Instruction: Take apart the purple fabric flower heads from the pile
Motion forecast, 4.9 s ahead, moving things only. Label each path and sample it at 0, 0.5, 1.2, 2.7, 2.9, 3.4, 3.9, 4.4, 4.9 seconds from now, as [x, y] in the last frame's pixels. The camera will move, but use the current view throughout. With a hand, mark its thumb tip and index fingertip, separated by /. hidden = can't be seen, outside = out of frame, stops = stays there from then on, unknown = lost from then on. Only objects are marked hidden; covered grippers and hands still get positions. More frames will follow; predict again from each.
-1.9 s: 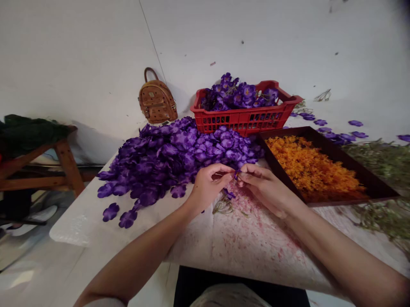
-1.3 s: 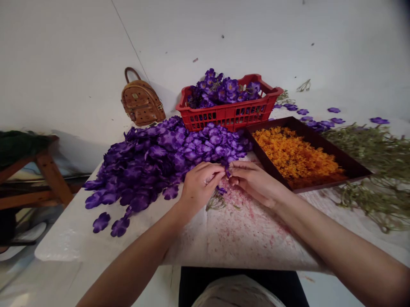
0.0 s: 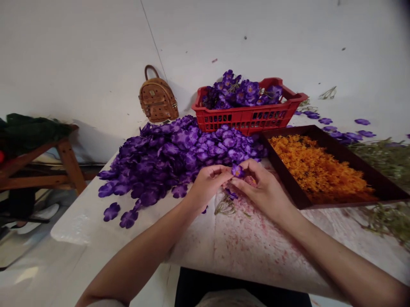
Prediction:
purple fabric flower head: [237, 171] [236, 175] [243, 168] [243, 167] [241, 169] [252, 157] [243, 161] [242, 163] [243, 165]
large purple fabric petal layer: [179, 190] [179, 190] [179, 190] [180, 192] [183, 188] [221, 168] [239, 166] [240, 168] [241, 169]
left hand: [237, 172]/[232, 178] [231, 174]/[230, 180] [198, 208]/[200, 207] [183, 196]/[182, 189] [179, 195]/[182, 192] [217, 166]/[214, 172] [239, 161]/[234, 166] [239, 164]/[234, 169] [241, 165]/[236, 173]
right hand: [231, 178]/[236, 177] [236, 177]/[240, 184] [241, 171]/[249, 179] [239, 173]/[249, 179] [240, 173]/[249, 180] [248, 162]/[254, 165] [246, 162]/[252, 168] [246, 164]/[249, 170] [246, 165]/[251, 172]

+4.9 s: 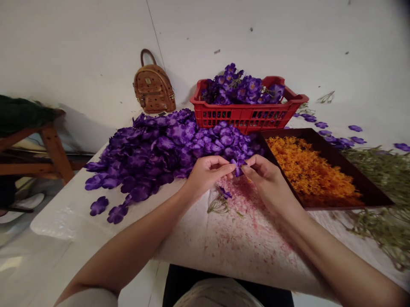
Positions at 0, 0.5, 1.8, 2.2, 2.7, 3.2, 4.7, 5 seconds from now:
purple fabric flower head: [240, 165] [240, 166] [240, 168] [236, 163] [238, 164] [252, 161] [244, 166] [241, 166]
large purple fabric petal layer: [238, 169] [239, 170] [239, 170] [234, 166] [238, 165] [251, 161] [243, 168] [241, 168]
green plastic sprig with purple bloom: [219, 203] [219, 203] [219, 203] [219, 203] [219, 203] [219, 184] [230, 179] [231, 184]
left hand: [238, 165]/[232, 173] [236, 169]/[236, 168] [236, 167]/[234, 171] [237, 166]/[230, 169] [232, 165]/[232, 174] [217, 185]/[210, 196] [231, 170]/[231, 173] [233, 170]/[234, 173]
right hand: [243, 165]/[247, 172] [242, 166]/[248, 172] [246, 163]/[249, 172] [239, 168]/[241, 169] [240, 168]/[243, 173] [246, 161]/[257, 172] [241, 167]/[249, 176] [240, 168]/[245, 175]

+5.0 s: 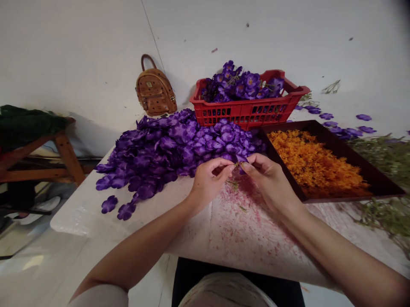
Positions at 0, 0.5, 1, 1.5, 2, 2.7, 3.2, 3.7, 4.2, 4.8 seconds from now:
purple fabric flower head: [242, 161] [238, 163] [237, 172] [215, 187] [214, 190] stops
large purple fabric petal layer: [242, 163] [239, 164] [237, 175] [214, 189] [213, 190] hidden hidden hidden hidden hidden
green plastic sprig with purple bloom: [233, 179] [232, 179] [230, 183] [216, 198] [224, 196] stops
small purple fabric petal layer: hidden hidden hidden hidden [230, 156] [233, 166] [226, 159] [217, 159] stops
left hand: [234, 166]/[235, 169] [232, 169]/[236, 171] [226, 169]/[229, 168] [229, 149]/[231, 151] [227, 154]/[226, 155] [233, 162]/[230, 166] [225, 159]/[226, 161] [225, 152]/[216, 167] [229, 154]/[228, 160] [225, 159]/[225, 161]
right hand: [240, 163]/[246, 170] [239, 166]/[247, 173] [234, 171]/[245, 177] [222, 186]/[229, 193] [236, 161]/[238, 158] [232, 164]/[238, 167] [248, 160]/[240, 160] [245, 179]/[247, 176] [247, 176]/[242, 178] [243, 171]/[244, 171]

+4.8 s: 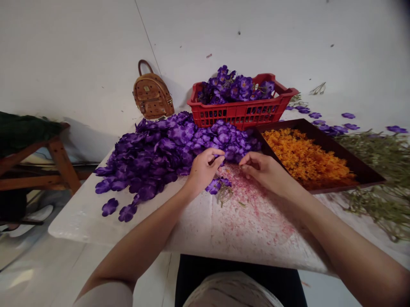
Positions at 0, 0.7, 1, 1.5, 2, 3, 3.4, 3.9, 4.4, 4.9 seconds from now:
small purple fabric petal layer: [218, 158] hidden hidden hidden [226, 158] [232, 165] [234, 164] [234, 166] [236, 165] [236, 159]
small orange flower stamen: [228, 159] [235, 161] [238, 160] [236, 162] [244, 157] [237, 163] [238, 162] [237, 162] [241, 160] [245, 156]
left hand: [224, 157]/[224, 160] [235, 159]/[233, 166] [238, 165]/[237, 163] [235, 162]/[233, 166] [228, 159]/[233, 156] [231, 160]/[229, 162] [234, 161]/[230, 163] [237, 163]/[232, 165] [232, 163]/[236, 164] [230, 158]/[230, 161]
right hand: [241, 168]/[242, 169] [235, 162]/[235, 163] [236, 159]/[239, 163] [236, 163]/[234, 166] [244, 157]/[244, 164] [237, 163]/[244, 170] [238, 162]/[242, 170] [237, 164]/[240, 171] [238, 163]/[247, 170] [243, 156]/[246, 162]

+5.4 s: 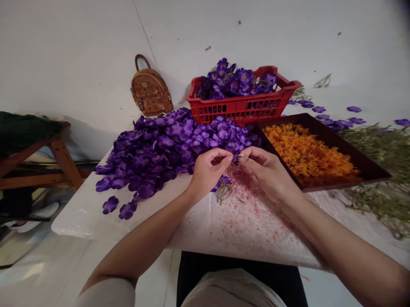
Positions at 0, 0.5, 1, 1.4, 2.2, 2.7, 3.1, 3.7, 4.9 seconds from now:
small purple fabric petal layer: [235, 159] [234, 159] [236, 159] [235, 157] [226, 158] [235, 156] [235, 158] [235, 157] [242, 156]
left hand: [231, 157]/[233, 159] [232, 157]/[233, 158] [235, 160]/[238, 159] [232, 156]/[233, 157] [223, 156]/[224, 159] [233, 159]/[233, 161] [236, 157]/[234, 161] [233, 157]/[233, 159] [238, 159]/[236, 160]
right hand: [237, 157]/[242, 163] [236, 158]/[239, 164] [237, 156]/[239, 162] [233, 160]/[235, 157] [240, 158]/[240, 161] [234, 159]/[234, 160] [239, 154]/[243, 162] stops

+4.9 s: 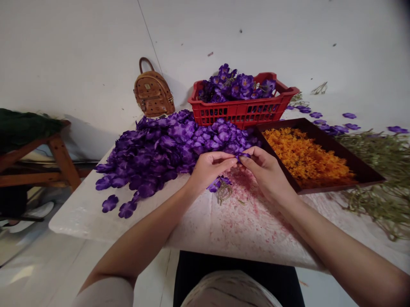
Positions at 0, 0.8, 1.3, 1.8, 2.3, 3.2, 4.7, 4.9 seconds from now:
small purple fabric petal layer: [242, 157] [242, 156] [239, 158] [240, 158] [233, 158] [232, 160] [231, 162] [243, 154]
left hand: [239, 160]/[237, 161] [235, 158]/[236, 160] [234, 160]/[235, 161] [236, 159]/[234, 163] [230, 159]/[230, 159] [232, 159]/[233, 161] [232, 161]/[232, 164] [218, 160]/[219, 163]
right hand: [239, 156]/[243, 161] [238, 156]/[242, 161] [238, 157]/[241, 161] [238, 157]/[241, 162] [241, 160]/[236, 162] [235, 158]/[232, 159] [234, 159]/[234, 162] [248, 150]/[248, 156]

